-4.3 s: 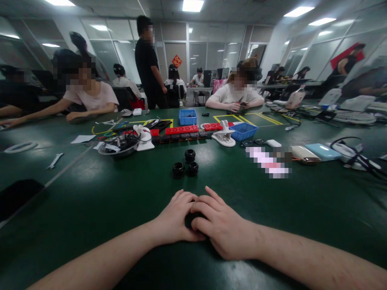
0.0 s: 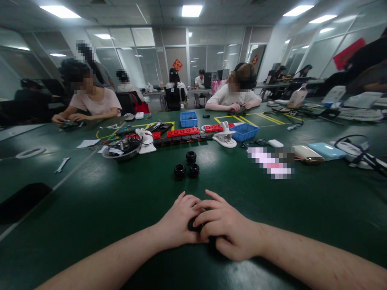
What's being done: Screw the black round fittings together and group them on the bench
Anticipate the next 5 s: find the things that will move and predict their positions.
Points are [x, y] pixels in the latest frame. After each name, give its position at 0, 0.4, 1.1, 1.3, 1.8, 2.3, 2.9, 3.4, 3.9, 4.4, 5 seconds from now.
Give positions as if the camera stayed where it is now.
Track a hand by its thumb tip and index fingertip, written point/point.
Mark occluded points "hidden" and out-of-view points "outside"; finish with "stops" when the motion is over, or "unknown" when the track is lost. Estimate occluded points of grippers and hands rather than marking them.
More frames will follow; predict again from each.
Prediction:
black threaded fitting body: [194, 226] [207, 224] [195, 226] [194, 227] [203, 222] [207, 223] [195, 224] [206, 224] [194, 225] [206, 223] [197, 225]
black ring nut: [197, 225] [209, 221] [204, 228] [196, 226] [205, 220] [209, 220] [197, 223] [208, 221] [198, 225] [208, 221] [203, 224]
right hand: [218, 241]/[206, 248] [205, 245]/[200, 206] [218, 239]/[200, 237] [220, 243]/[204, 244] [207, 225]/[201, 211] [202, 235]/[200, 218] [214, 243]/[199, 238] [199, 234]/[197, 216] [214, 237]/[197, 235] [208, 239]/[199, 212] [212, 231]/[194, 221]

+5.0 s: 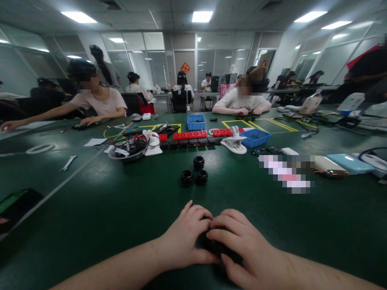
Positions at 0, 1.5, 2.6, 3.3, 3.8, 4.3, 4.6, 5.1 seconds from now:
black threaded fitting body: [207, 243] [225, 240] [228, 242] [225, 257] [226, 244] [224, 258] [228, 247] [221, 256]
black ring nut: [214, 243] [229, 239] [230, 241] [227, 254] [229, 243] [228, 254] [231, 244] [224, 252]
left hand: [219, 267]/[220, 233] [235, 261]/[220, 232] [233, 259]/[216, 236] [220, 268]/[242, 260] [235, 263]/[218, 237] [219, 260]/[245, 265] [230, 260]/[221, 238] [219, 264]/[239, 252]
right hand: [227, 256]/[206, 241] [225, 268]/[218, 239] [222, 271]/[216, 244] [222, 276]/[216, 248] [222, 277]/[212, 245] [224, 277]/[214, 248] [221, 273]/[215, 247] [222, 276]/[211, 244]

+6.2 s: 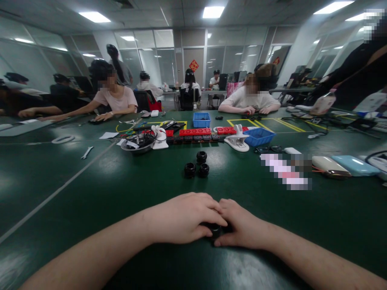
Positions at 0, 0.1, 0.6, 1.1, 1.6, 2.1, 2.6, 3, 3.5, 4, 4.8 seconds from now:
black threaded fitting body: [215, 231] [215, 232] [217, 225] [214, 229] [221, 227] [219, 224] [215, 230] [216, 229] [221, 225] [221, 226] [210, 224]
black ring nut: [217, 230] [217, 230] [221, 225] [217, 228] [225, 226] [223, 224] [217, 228] [218, 227] [223, 224] [221, 225] [211, 221]
left hand: [213, 236]/[234, 231] [210, 233]/[232, 229] [222, 246]/[211, 220] [217, 243]/[227, 231] [222, 243]/[215, 219] [233, 231]/[211, 215] [210, 232]/[227, 230] [213, 236]/[226, 226] [222, 230]/[209, 217] [243, 248]/[205, 221] [211, 244]/[212, 218]
right hand: [215, 248]/[207, 223] [215, 249]/[207, 224] [214, 248]/[208, 224] [214, 246]/[211, 227] [214, 246]/[211, 227] [214, 244]/[212, 226] [215, 248]/[209, 226] [215, 248]/[208, 226] [214, 247]/[213, 226] [217, 246]/[217, 227] [204, 247]/[202, 214]

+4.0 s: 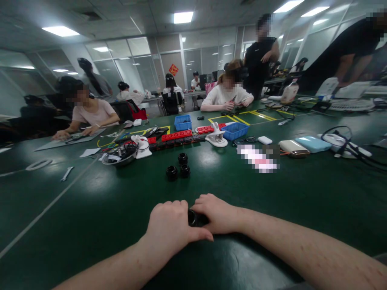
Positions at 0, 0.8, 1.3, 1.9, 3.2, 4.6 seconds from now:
black threaded fitting body: [193, 217] [183, 218] [178, 214] stops
black ring nut: [197, 217] [190, 216] [199, 197] [198, 197] [203, 212] hidden
left hand: [212, 233]/[182, 217] [191, 237]/[192, 214] [186, 228]/[186, 212] [185, 229]/[186, 209] [186, 232]/[173, 183] [178, 265]/[175, 269]
right hand: [196, 237]/[196, 220] [182, 240]/[181, 211] [193, 205]/[192, 192] [194, 208]/[193, 192] [199, 223]/[202, 220] [190, 256]/[186, 224]

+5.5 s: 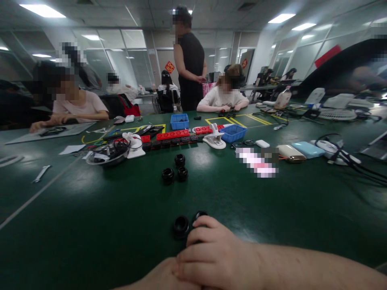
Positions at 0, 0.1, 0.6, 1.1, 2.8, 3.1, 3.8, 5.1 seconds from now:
black threaded fitting body: [181, 226] [181, 226] [179, 222] [155, 205] hidden [76, 188] stops
black ring nut: [200, 218] [200, 218] [200, 218] [200, 218] [200, 218] [200, 218] [200, 218] [207, 232]
left hand: outside [202, 289]/[195, 282] [181, 233]/[184, 218] [160, 209]/[154, 201] unknown
right hand: outside/[173, 274] outside/[179, 251] [195, 235]/[188, 210] [191, 238]/[186, 221] [193, 243]/[187, 221] [193, 243]/[186, 222] [206, 189]/[196, 190] [203, 185]/[195, 193]

